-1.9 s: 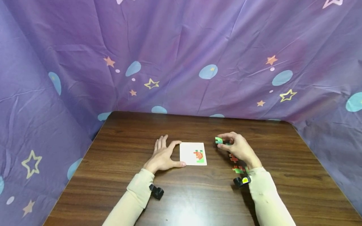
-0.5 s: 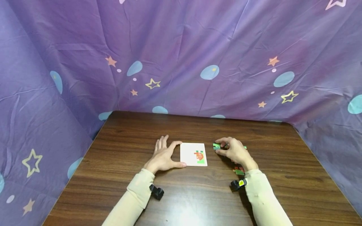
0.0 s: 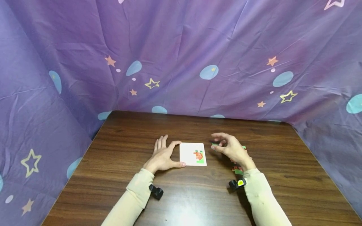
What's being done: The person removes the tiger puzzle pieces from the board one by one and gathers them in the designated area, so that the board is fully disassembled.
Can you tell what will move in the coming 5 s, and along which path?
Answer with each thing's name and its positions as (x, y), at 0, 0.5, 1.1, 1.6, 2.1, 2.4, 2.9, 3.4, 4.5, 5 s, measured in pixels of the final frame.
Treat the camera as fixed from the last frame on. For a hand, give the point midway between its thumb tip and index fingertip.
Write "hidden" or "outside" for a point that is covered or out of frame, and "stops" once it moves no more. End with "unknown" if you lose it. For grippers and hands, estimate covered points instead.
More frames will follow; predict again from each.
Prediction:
mostly orange puzzle piece: (199, 154) (199, 154) (199, 154) (198, 154) (198, 155) (198, 154) (198, 154) (199, 156) (217, 143) (222, 147)
right hand: (216, 140) (206, 142) (201, 150) (199, 154) (200, 155) (199, 155) (201, 154) (202, 155) (220, 142) (224, 145)

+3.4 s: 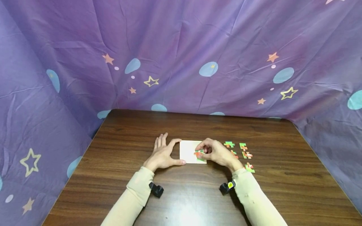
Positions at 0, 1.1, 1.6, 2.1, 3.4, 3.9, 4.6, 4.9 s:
mostly orange puzzle piece: (199, 154) (217, 141) (222, 144) (219, 153) (218, 156) stops
right hand: (202, 153) (220, 140) (224, 143) (221, 152) (221, 153) (221, 148) (208, 150) (206, 153)

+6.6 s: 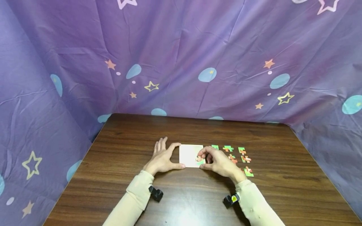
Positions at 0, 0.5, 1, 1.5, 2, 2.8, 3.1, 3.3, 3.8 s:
orange and green corner puzzle piece: (200, 160) (200, 161) (200, 160) (203, 156) (217, 154) (220, 168) stops
right hand: (204, 160) (204, 161) (204, 161) (208, 155) (221, 153) (224, 167) stops

